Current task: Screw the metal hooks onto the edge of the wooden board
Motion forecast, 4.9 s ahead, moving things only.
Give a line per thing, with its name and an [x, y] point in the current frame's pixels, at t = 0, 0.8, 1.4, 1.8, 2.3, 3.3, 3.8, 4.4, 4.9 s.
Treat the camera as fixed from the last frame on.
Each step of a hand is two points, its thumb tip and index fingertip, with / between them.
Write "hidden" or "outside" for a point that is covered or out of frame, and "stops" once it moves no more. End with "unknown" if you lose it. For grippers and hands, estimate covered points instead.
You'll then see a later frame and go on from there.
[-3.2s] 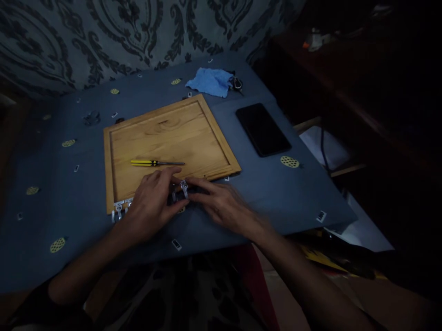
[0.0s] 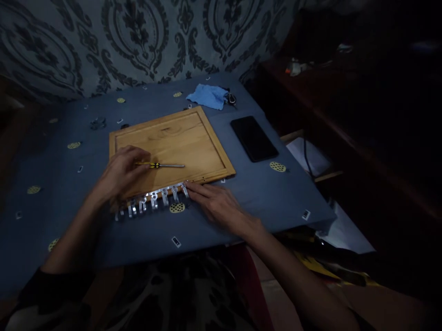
yellow and black screwdriver: [156, 165] [150, 160] [153, 171] [159, 171] [161, 172] [170, 171] [173, 169] stops
left hand: [150, 164]/[150, 158] [143, 165]/[140, 162] [148, 161]/[148, 158] [157, 163]/[156, 161] [161, 166]/[159, 163] [175, 174]/[172, 154] [176, 173]/[176, 146] [178, 177]/[180, 151] [176, 174]/[181, 147]

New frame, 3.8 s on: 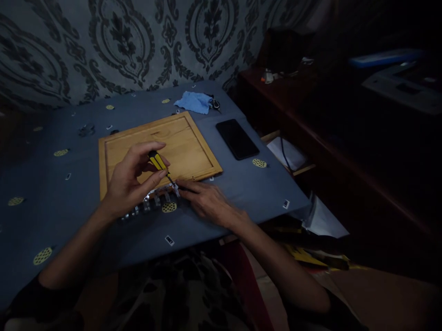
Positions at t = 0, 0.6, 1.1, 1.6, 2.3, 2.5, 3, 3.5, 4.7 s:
left hand: [166, 171]/[165, 146] [168, 175]/[168, 150] [167, 172]/[169, 146] [167, 175]/[171, 148] [168, 174]/[168, 148] [168, 174]/[167, 147] [167, 168]/[171, 146] stops

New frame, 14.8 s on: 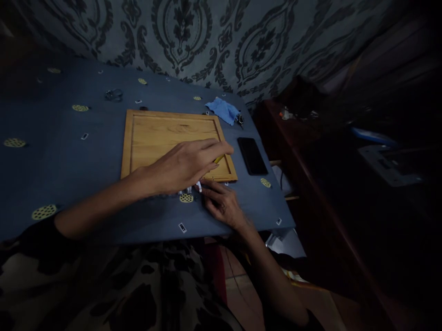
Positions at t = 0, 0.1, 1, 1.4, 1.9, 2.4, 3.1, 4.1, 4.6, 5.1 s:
yellow and black screwdriver: [216, 162] [216, 163] [218, 163] [219, 162] [221, 166] [221, 165] [218, 160] [183, 161] [176, 158] [176, 158]
left hand: [215, 162]/[231, 157] [214, 162]/[231, 157] [219, 164]/[235, 157] [218, 161]/[236, 154] [220, 167]/[234, 158] [222, 168]/[235, 157] [216, 160]/[235, 152] [181, 160]/[180, 160] [201, 194]/[205, 176] [199, 191]/[209, 168]

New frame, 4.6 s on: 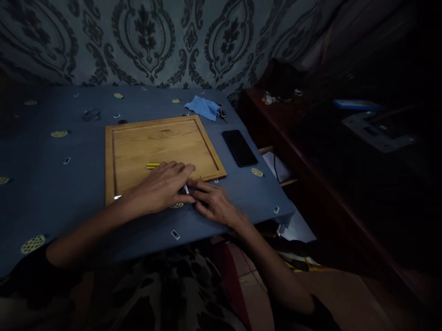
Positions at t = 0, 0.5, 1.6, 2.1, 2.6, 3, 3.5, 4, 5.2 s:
yellow and black screwdriver: [157, 165] [157, 165] [168, 166] [166, 157] [168, 154] [177, 160] [180, 162] [182, 163] [194, 160]
left hand: [190, 197]/[190, 178] [187, 194]/[194, 169] [166, 166]/[168, 160] [162, 156]/[158, 154] [181, 152]/[168, 150] [186, 159]/[176, 157] [188, 163]/[180, 160] [188, 164]/[181, 163] [195, 162]/[189, 160]

